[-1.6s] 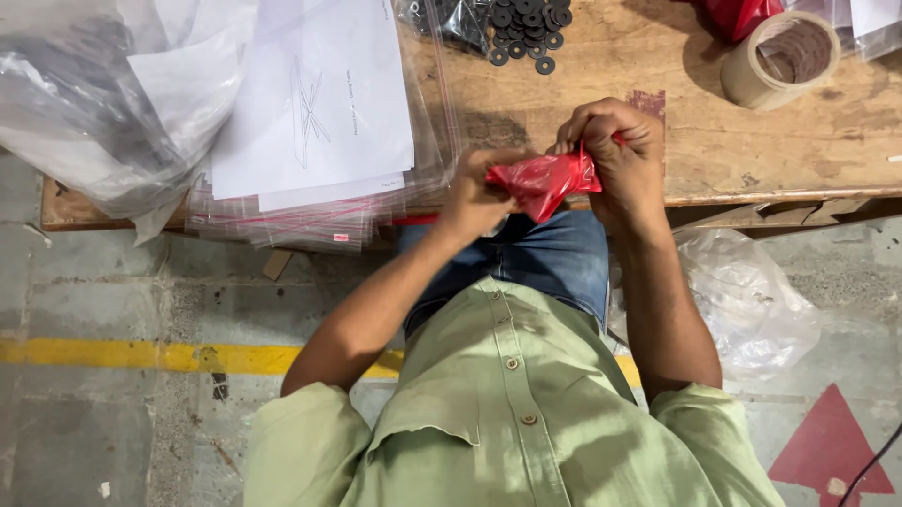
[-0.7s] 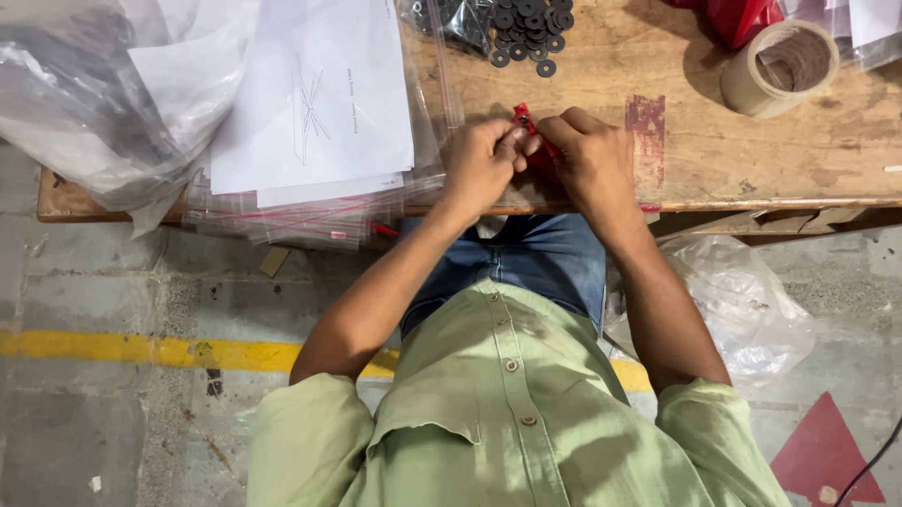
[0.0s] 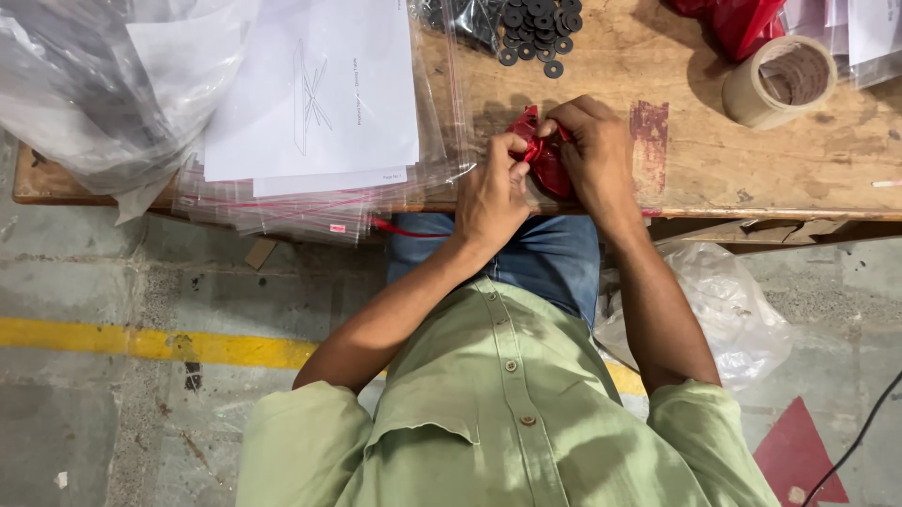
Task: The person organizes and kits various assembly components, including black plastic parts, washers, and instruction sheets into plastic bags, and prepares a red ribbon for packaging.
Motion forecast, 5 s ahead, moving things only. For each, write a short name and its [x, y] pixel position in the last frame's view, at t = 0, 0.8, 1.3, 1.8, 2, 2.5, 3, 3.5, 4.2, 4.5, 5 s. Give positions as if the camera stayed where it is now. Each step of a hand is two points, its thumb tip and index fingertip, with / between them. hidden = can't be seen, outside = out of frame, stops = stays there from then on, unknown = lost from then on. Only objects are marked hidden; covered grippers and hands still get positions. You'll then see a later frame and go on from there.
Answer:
small red plastic pouch: [545, 155] [547, 171] [534, 159] [537, 151] [535, 166] [541, 176] [528, 171] [530, 171] [524, 155] [534, 173] [543, 170]
long red ribbon: [533, 149] [522, 137] [529, 150] [525, 141] [522, 126] [527, 141] [519, 133] [527, 134] [521, 144] [541, 149] [548, 157]
left hand: [524, 168]/[521, 148] [522, 157]/[520, 155] [520, 164]/[515, 163] [513, 140]/[520, 150] [513, 129]/[522, 137] [531, 149]/[530, 151] [529, 153]/[531, 139] [521, 136]/[526, 143] [503, 147]/[508, 138] [507, 166]/[516, 151] [512, 175]/[535, 157]
right hand: [566, 135]/[550, 121] [531, 153]/[520, 135] [533, 107]/[536, 117] [556, 117]/[552, 122] [541, 145]/[536, 126] [529, 120]/[529, 121] [519, 126]/[522, 131] [543, 154]/[542, 132] [579, 110]/[583, 124] [584, 104]/[577, 124] [582, 109]/[594, 120]

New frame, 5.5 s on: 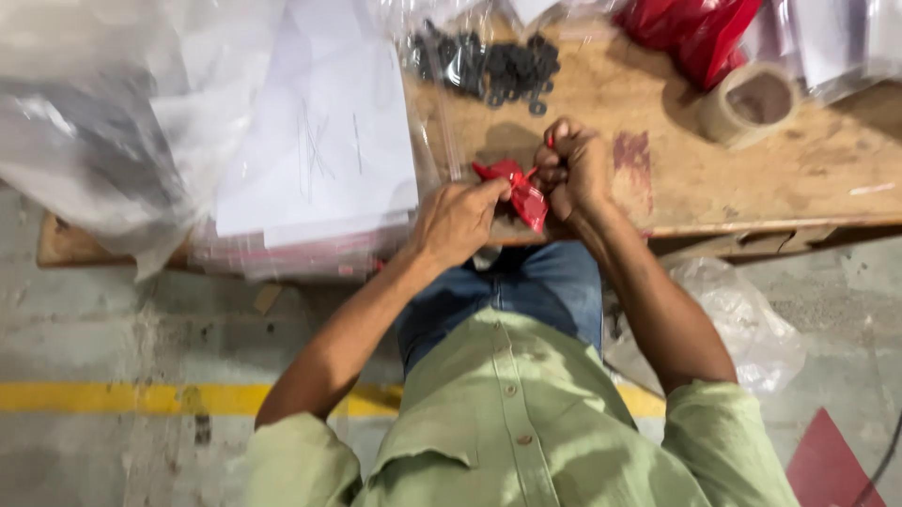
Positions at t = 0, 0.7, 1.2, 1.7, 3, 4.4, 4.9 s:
small red plastic pouch: [517, 192] [520, 186] [524, 218] [526, 219] [539, 211] [561, 162] [553, 147]
long red ribbon: [521, 180] [473, 243] [510, 185] [514, 180] [553, 170] [549, 174] [538, 177]
left hand: [495, 198]/[506, 189] [496, 173]/[501, 179] [506, 193]/[504, 187] [510, 193]/[517, 174] [551, 166]/[551, 172] [534, 189]/[537, 187] [516, 195]/[513, 196]
right hand: [550, 129]/[558, 141] [518, 202]/[501, 174] [503, 150]/[507, 161] [508, 160]/[510, 179] [565, 172]/[565, 169] [575, 136]/[598, 112] [561, 157]/[569, 122]

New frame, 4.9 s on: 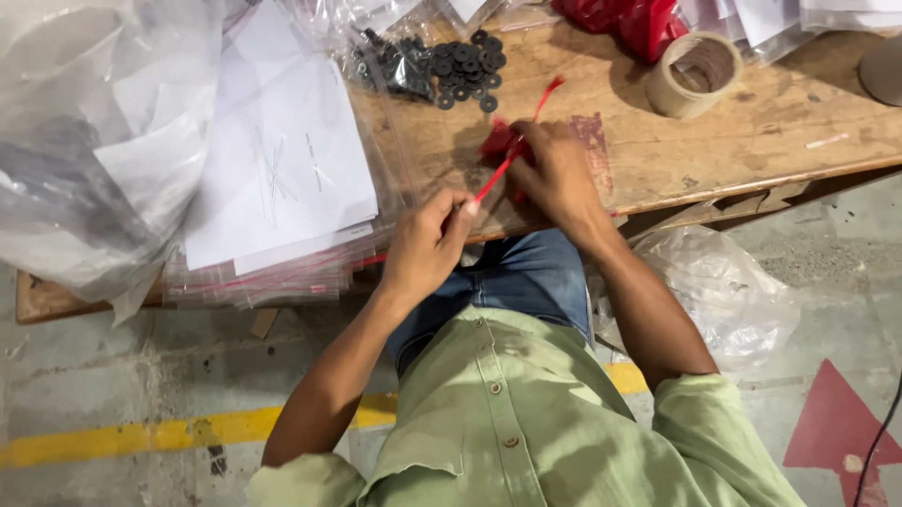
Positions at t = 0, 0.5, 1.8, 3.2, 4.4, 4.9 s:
small red plastic pouch: [505, 148] [575, 60] [581, 53] stops
long red ribbon: [492, 180] [477, 231] [444, 281] [500, 288] [514, 254] [508, 264]
left hand: [471, 202]/[470, 202] [433, 317]/[436, 307] [409, 347]/[415, 346] [518, 364]/[526, 354] [487, 320]/[505, 300] [508, 321]/[517, 308]
right hand: [518, 155]/[522, 119] [591, 100]/[598, 57] [550, 283]/[549, 266] [574, 272]/[567, 256] [523, 290]/[523, 246] [529, 323]/[525, 274]

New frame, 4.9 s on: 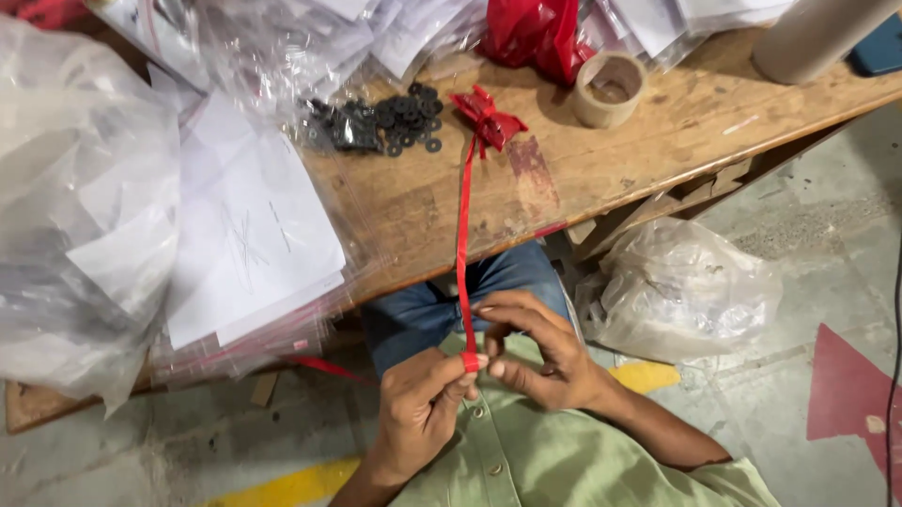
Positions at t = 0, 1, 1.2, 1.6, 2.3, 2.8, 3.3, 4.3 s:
long red ribbon: [465, 310] [466, 303] [467, 311] [477, 286] [506, 215] [502, 242] [493, 261] [476, 246]
left hand: [471, 367]/[477, 354] [478, 363]/[498, 345] [473, 369]/[503, 343] [489, 347]/[506, 328] [492, 264]/[495, 264] [500, 321]/[505, 287] [501, 332]/[503, 295] [403, 235]/[403, 211]
right hand: [492, 366]/[483, 318] [485, 376]/[470, 331] [491, 361]/[483, 340] [495, 339]/[491, 330] [493, 286]/[491, 283] [494, 308]/[486, 305] [497, 314]/[489, 315] [526, 269]/[522, 261]

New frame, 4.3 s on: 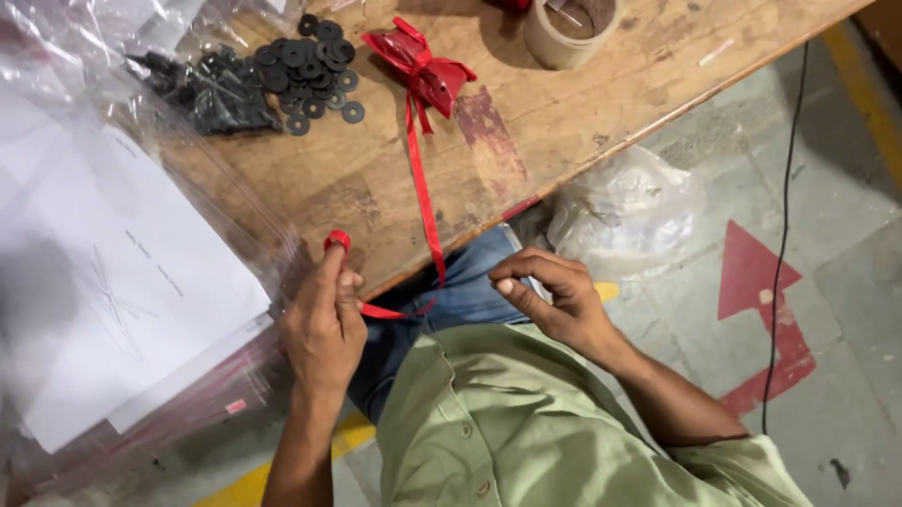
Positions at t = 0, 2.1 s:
long red ribbon: [438, 268] [423, 179]
left hand: [346, 272]/[339, 244] [388, 196]/[400, 193]

